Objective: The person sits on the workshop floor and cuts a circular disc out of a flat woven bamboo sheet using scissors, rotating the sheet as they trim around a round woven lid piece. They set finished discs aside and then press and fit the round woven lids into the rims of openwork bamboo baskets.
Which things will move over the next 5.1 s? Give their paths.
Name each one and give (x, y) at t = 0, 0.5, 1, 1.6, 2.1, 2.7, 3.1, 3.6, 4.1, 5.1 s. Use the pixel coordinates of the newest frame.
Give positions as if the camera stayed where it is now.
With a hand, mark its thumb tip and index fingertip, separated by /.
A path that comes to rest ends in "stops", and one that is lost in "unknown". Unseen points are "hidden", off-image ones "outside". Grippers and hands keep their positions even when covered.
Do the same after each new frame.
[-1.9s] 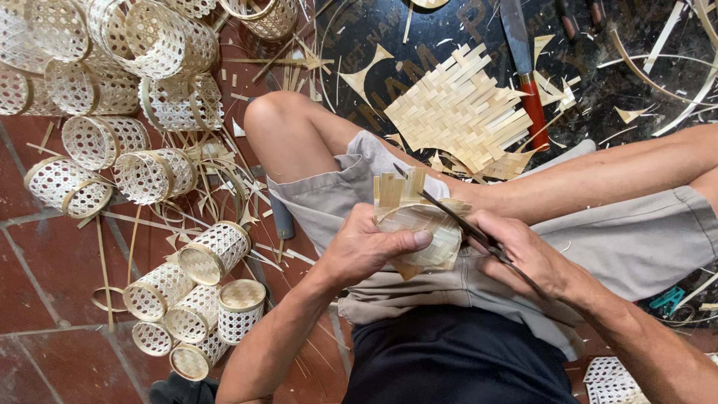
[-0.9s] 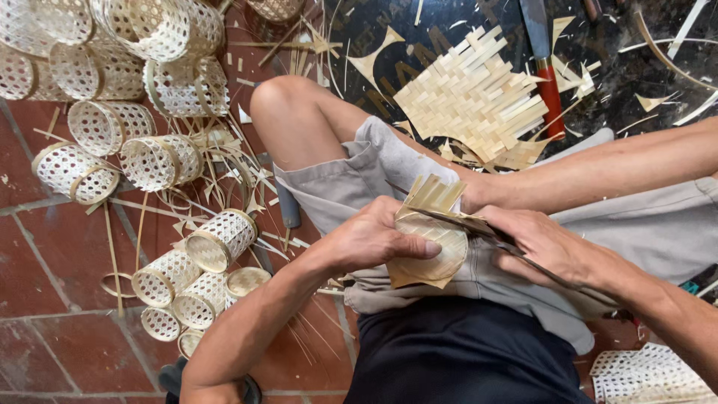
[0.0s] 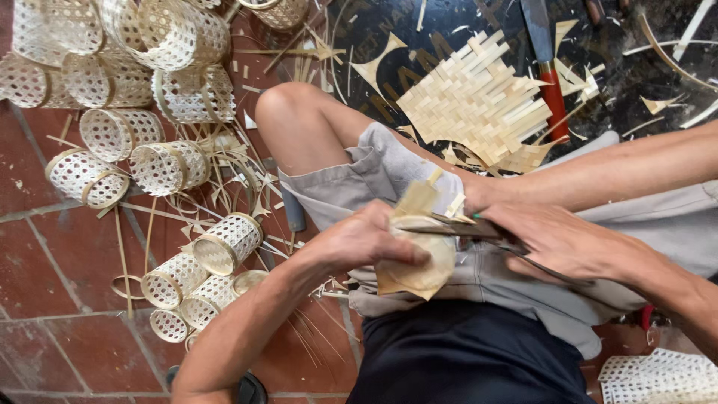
large dark metal scissors: (485, 230) (486, 182) (584, 152) (534, 162) (461, 240) (471, 198) (480, 199) (479, 212) stops
round woven bamboo lid: (420, 247) (430, 211) (466, 154) (437, 143) (365, 117) (424, 164) (430, 172) (431, 182) (432, 189) (428, 207)
small woven bamboo piece: (415, 252) (427, 209) (467, 141) (441, 133) (366, 107) (433, 150) (436, 158) (436, 169) (434, 176) (424, 197)
left hand: (426, 258)/(432, 247) (439, 217)/(448, 200) (370, 204)/(440, 178) (436, 155)/(439, 137) (368, 135)/(349, 112) (423, 174)/(418, 152) (427, 181)/(424, 160) (429, 192)/(432, 174) (429, 198)/(433, 181) (428, 217)/(433, 197)
right hand: (513, 265)/(502, 234) (473, 221)/(483, 189) (497, 175)/(514, 156) (459, 169)/(483, 149) (460, 282)/(442, 251) (448, 230)/(445, 209) (462, 236)/(463, 219) (468, 249)/(456, 216) (477, 254)/(474, 236) (487, 254)/(470, 229)

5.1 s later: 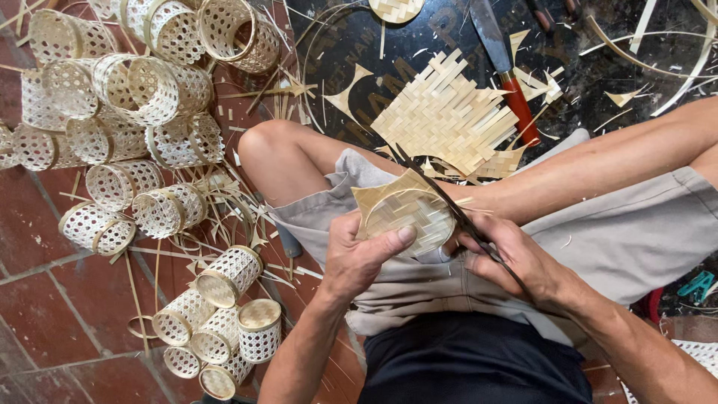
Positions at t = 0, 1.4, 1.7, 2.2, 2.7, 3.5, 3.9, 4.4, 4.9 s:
large dark metal scissors: (466, 224) (464, 235) (467, 240) (462, 244) (459, 241) (477, 155) (544, 134) (509, 160) (468, 226)
round woven bamboo lid: (409, 222) (403, 236) (400, 242) (403, 249) (398, 254) (394, 202) (424, 127) (397, 135) (355, 137)
small woven bamboo piece: (404, 213) (403, 227) (400, 233) (403, 243) (398, 248) (394, 196) (427, 117) (401, 127) (358, 127)
left hand: (409, 232)/(414, 212) (401, 245)/(411, 228) (401, 251)/(407, 230) (400, 260)/(407, 240) (393, 264)/(405, 240) (395, 213)/(406, 197) (412, 165)/(421, 136) (406, 138)/(394, 121) (364, 143)/(349, 123)
right hand: (474, 262)/(455, 239) (474, 266)/(454, 246) (477, 270)/(453, 252) (472, 275)/(446, 246) (478, 267)/(456, 249) (429, 198)/(439, 171) (455, 152)/(472, 138) (450, 188)/(457, 146) (456, 261)/(442, 243)

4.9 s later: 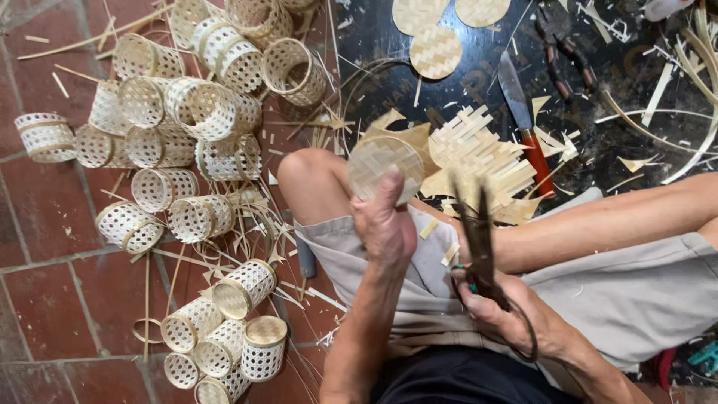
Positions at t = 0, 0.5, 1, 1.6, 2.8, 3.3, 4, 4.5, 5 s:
large dark metal scissors: (481, 267) (475, 236) (478, 248) (480, 253) (501, 268) (503, 272) (517, 275) (602, 296) (632, 297)
round woven bamboo lid: (385, 172) (418, 203) (427, 225) (425, 242) (435, 263) (436, 275) (440, 290) (455, 236) (538, 223)
small woven bamboo piece: (389, 163) (426, 194) (435, 216) (433, 234) (440, 258) (439, 272) (443, 288) (425, 227) (439, 142)
left hand: (393, 177)/(381, 158) (430, 207)/(423, 187) (438, 232)/(437, 211) (436, 253)/(442, 234) (444, 276)/(453, 258) (445, 290)/(451, 272) (444, 306)/(448, 295) (445, 248)/(448, 237) (417, 133)/(435, 138)
right hand: (468, 300)/(455, 282) (504, 278)/(452, 255) (469, 291)/(466, 281) (479, 299)/(469, 278) (520, 298)/(494, 270) (527, 306)/(523, 277) (546, 297)/(553, 278) (623, 342)/(664, 318) (555, 231)/(554, 221)

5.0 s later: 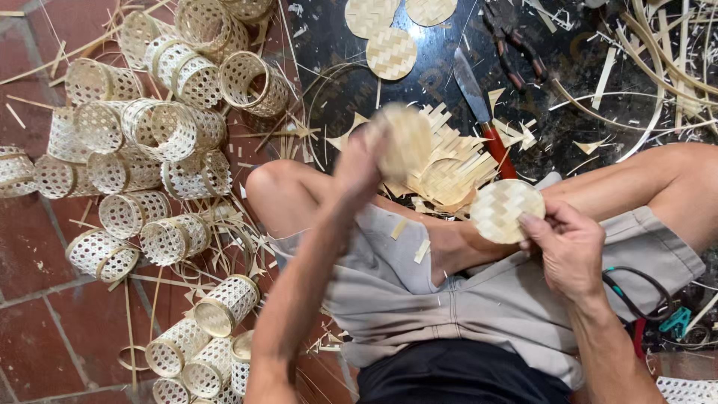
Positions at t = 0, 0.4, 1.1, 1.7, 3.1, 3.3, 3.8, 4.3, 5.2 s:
large dark metal scissors: (623, 286) (623, 286) (623, 286) (623, 286) (623, 286) (623, 286) (566, 250) (589, 265) (462, 257)
round woven bamboo lid: (507, 211) (499, 231) (511, 217) (428, 246) (384, 233) (384, 236) (359, 222) (379, 213) (412, 232)
small woven bamboo piece: (402, 143) (377, 67) stops
large woven bamboo sheet: (447, 155) (434, 153) (368, 163) (358, 228) (368, 207) (369, 206) (323, 194) (348, 179) (401, 188)
left hand: (382, 135)/(401, 138) (401, 171)/(383, 136) (324, 179)/(325, 161) (339, 249)/(335, 222) (361, 256)/(369, 229) (367, 245)/(372, 222) (349, 232)/(345, 211) (369, 223)/(362, 200) (395, 241)/(392, 218)
right hand: (524, 217)/(522, 208) (516, 238)/(514, 233) (535, 216)/(538, 203) (460, 220)/(458, 203) (415, 235)/(421, 242) (414, 239)/(422, 245) (568, 258)/(582, 243) (618, 318)/(637, 278) (454, 291)/(444, 267)

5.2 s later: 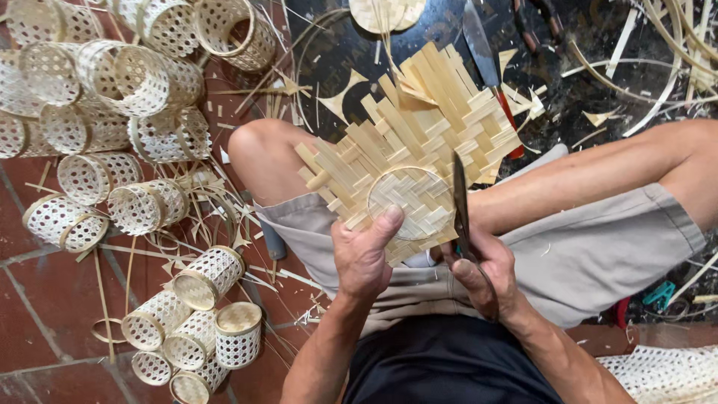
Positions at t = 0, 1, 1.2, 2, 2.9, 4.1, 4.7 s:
large dark metal scissors: (462, 230) (453, 246) (454, 248) (451, 253) (455, 263) (447, 269) (438, 265)
round woven bamboo lid: (411, 203) (403, 229) (405, 228) (401, 241) (399, 261) (403, 286) (389, 301)
large woven bamboo sheet: (409, 151) (417, 191) (421, 192) (406, 210) (406, 228) (403, 258) (378, 295)
left hand: (393, 213)/(390, 188) (390, 232)/(398, 213) (392, 228)/(400, 211) (393, 235)/(403, 220) (393, 253)/(402, 240) (400, 281)/(403, 266) (383, 297)/(385, 279)
right hand: (453, 265)/(440, 241) (448, 282)/(442, 263) (449, 277)/(443, 266) (452, 284)/(439, 272) (460, 303)/(445, 288) (455, 299)/(429, 259) (441, 279)/(429, 268)

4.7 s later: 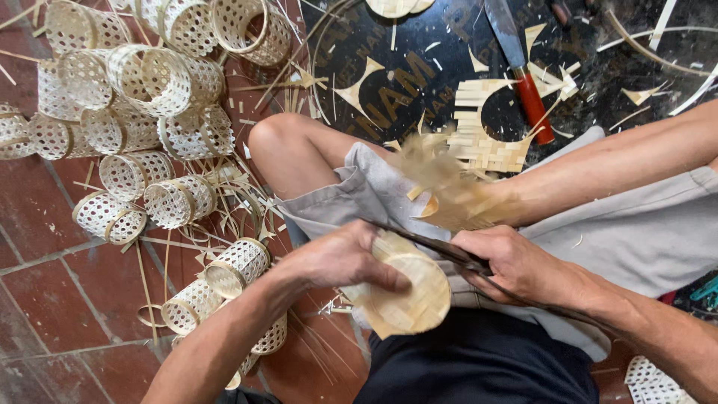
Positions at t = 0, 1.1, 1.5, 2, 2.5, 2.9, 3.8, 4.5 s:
large dark metal scissors: (460, 256) (569, 157) (527, 155) (463, 178) (477, 171) (472, 179) (469, 194) (475, 208)
round woven bamboo lid: (409, 292) (463, 169) (434, 163) (409, 140) (423, 139) (416, 152) (408, 175) (414, 198)
large woven bamboo sheet: (398, 286) (464, 142) (433, 141) (397, 119) (414, 120) (410, 131) (408, 148) (414, 172)
left hand: (403, 288)/(405, 269) (465, 189)/(458, 146) (437, 155)/(434, 128) (406, 135)/(399, 111) (422, 135)/(402, 111) (415, 147)/(407, 125) (413, 171)/(406, 146) (423, 198)/(427, 178)
right hand: (463, 269)/(451, 258) (493, 183)/(522, 141) (468, 187)/(491, 139) (447, 200)/(445, 175) (458, 197)/(455, 181) (455, 211)/(455, 178) (463, 228)/(454, 211) (475, 245)/(464, 229)

